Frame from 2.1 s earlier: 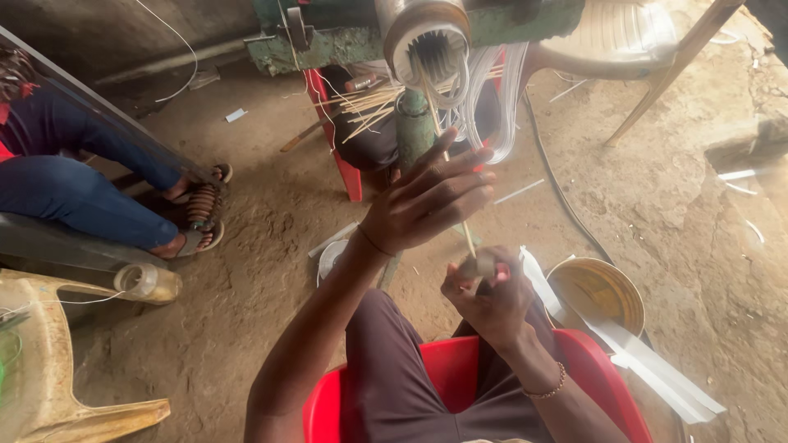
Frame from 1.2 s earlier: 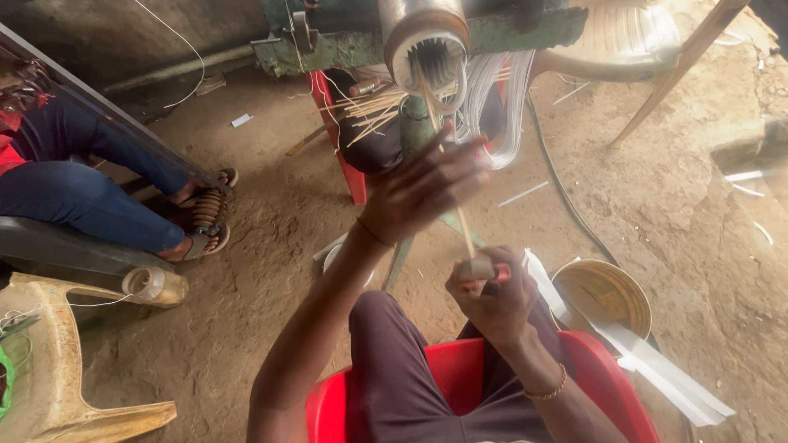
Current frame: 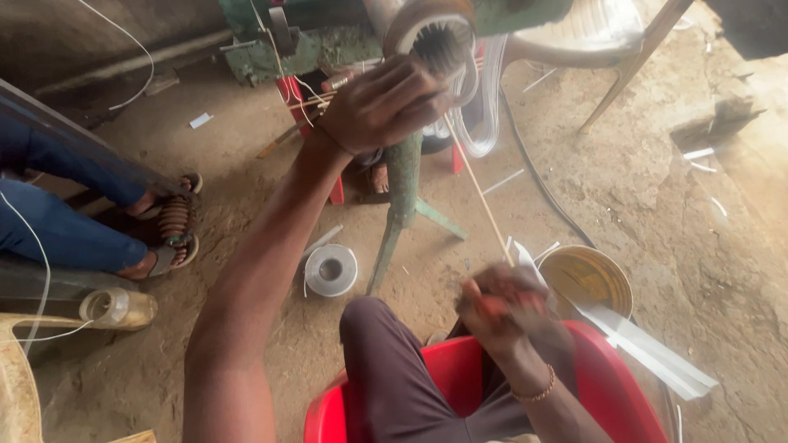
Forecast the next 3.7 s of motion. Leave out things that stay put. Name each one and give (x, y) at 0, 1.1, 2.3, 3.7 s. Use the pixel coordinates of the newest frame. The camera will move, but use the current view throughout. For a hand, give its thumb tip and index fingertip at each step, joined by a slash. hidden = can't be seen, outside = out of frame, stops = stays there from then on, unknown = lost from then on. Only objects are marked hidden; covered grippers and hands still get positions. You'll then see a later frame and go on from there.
red-handled pliers: (510, 304) (483, 286) (472, 277) (476, 340)
thin wooden stick: (475, 182) (444, 184) (450, 183) (443, 182)
left hand: (450, 99)/(441, 101) (436, 114)/(425, 108) (435, 114)/(431, 108) (430, 111)/(427, 99)
right hand: (462, 274)/(481, 284) (444, 269)/(469, 272) (436, 258)/(460, 254) (451, 342)/(467, 325)

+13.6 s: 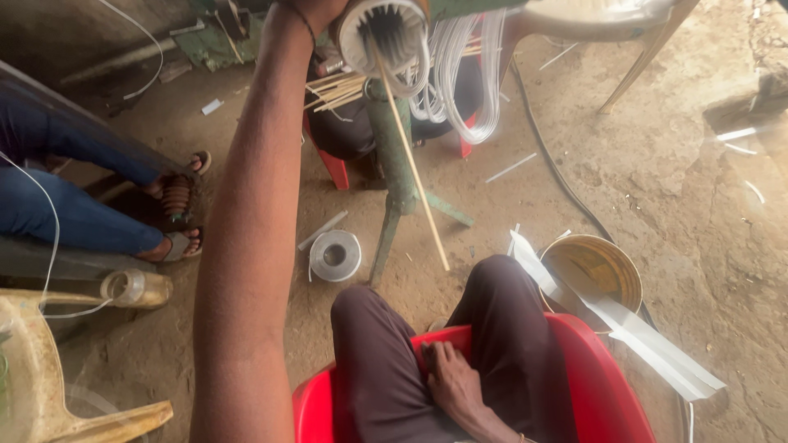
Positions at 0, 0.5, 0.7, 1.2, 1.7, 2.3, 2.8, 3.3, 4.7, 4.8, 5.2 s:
red-handled pliers: hidden (468, 338) (456, 356) (475, 336) (482, 312) (479, 276) (500, 291) (495, 288) (521, 291) (511, 275) (526, 311)
thin wooden stick: (411, 160) (411, 160) (411, 160) (408, 163) (405, 153) (428, 153) (441, 150) (447, 146) (429, 157) (430, 159) (438, 160)
right hand: (429, 374)/(432, 347) (474, 313)/(460, 297) (455, 322)/(428, 342) (477, 316)/(462, 328) (452, 289)/(474, 303) (458, 254)/(460, 275) (476, 245)/(483, 282) (465, 256)/(483, 285) (480, 241)/(522, 243) (481, 241)/(484, 258) (488, 245)/(518, 238)

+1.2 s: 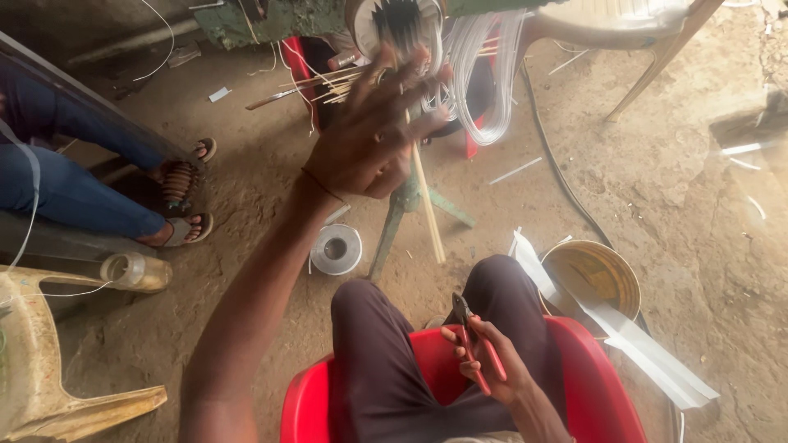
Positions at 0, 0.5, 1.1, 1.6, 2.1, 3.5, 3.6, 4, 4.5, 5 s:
red-handled pliers: (473, 336) (484, 310) (482, 275) (502, 291) (498, 288) (524, 292) (514, 275) (528, 311) (512, 290) (461, 326)
thin wooden stick: (416, 160) (413, 150) (436, 151) (449, 149) (455, 145) (437, 156) (438, 157) (446, 158) (429, 124) (427, 124)
left hand: (413, 124)/(429, 112) (408, 82)/(395, 84) (417, 74)/(408, 80) (425, 74)/(420, 75) (433, 74)/(427, 72) (425, 75)/(414, 82) (418, 69)/(413, 77) (429, 74)/(415, 79) stops
right hand: (475, 316)/(460, 327) (454, 287)/(477, 301) (462, 253)/(463, 273) (480, 245)/(486, 281) (469, 254)/(485, 284) (484, 241)/(527, 244) (485, 241)/(489, 257) (493, 245)/(524, 239) (480, 261)/(546, 280) (447, 333)/(468, 288)

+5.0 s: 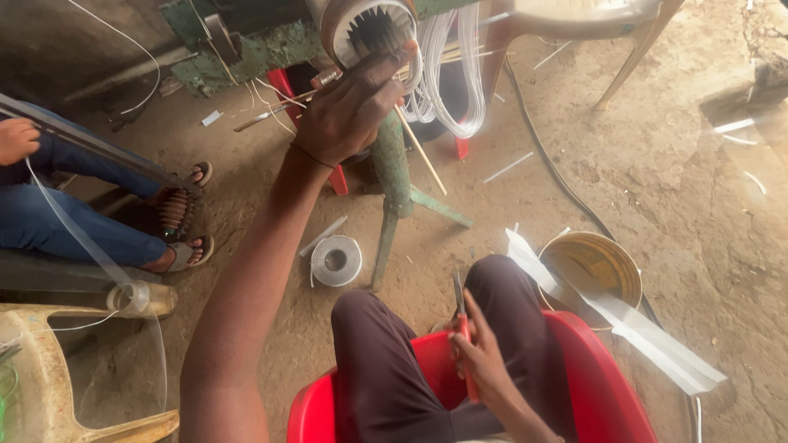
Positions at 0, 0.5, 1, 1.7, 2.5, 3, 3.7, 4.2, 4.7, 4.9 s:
red-handled pliers: (464, 327) (479, 241) (459, 208) (481, 233) (447, 184) (472, 195) (442, 174) (450, 284) (410, 341) (411, 343)
thin wooden stick: (410, 130) (421, 131) (415, 130) (405, 111) (404, 111) (406, 113) (401, 105) (408, 99) (386, 94) (386, 94)
left hand: (399, 85)/(389, 85) (405, 84)/(396, 87) (405, 83)/(393, 86) (405, 81)/(392, 83) (404, 81)/(392, 83) (405, 84)/(395, 85) (405, 82)/(393, 87) (403, 88)/(408, 78) outside outside
right hand: (450, 335)/(468, 288) (449, 222)/(482, 224) (442, 208)/(474, 190) (446, 209)/(488, 214) (428, 181)/(461, 164) (435, 179)/(477, 176) (433, 170)/(443, 156) (436, 297)/(452, 267) (414, 362)/(415, 327) (416, 365)/(414, 333)

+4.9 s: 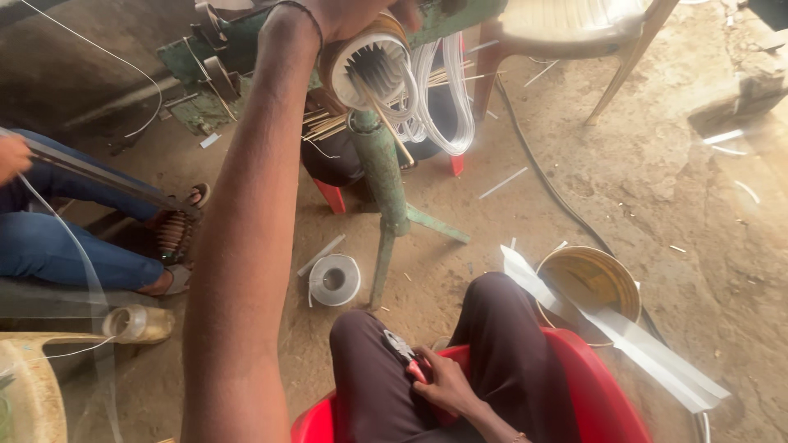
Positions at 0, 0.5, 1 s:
left hand: (351, 21)/(356, 17) (351, 33)/(358, 33) (350, 36)/(355, 38)

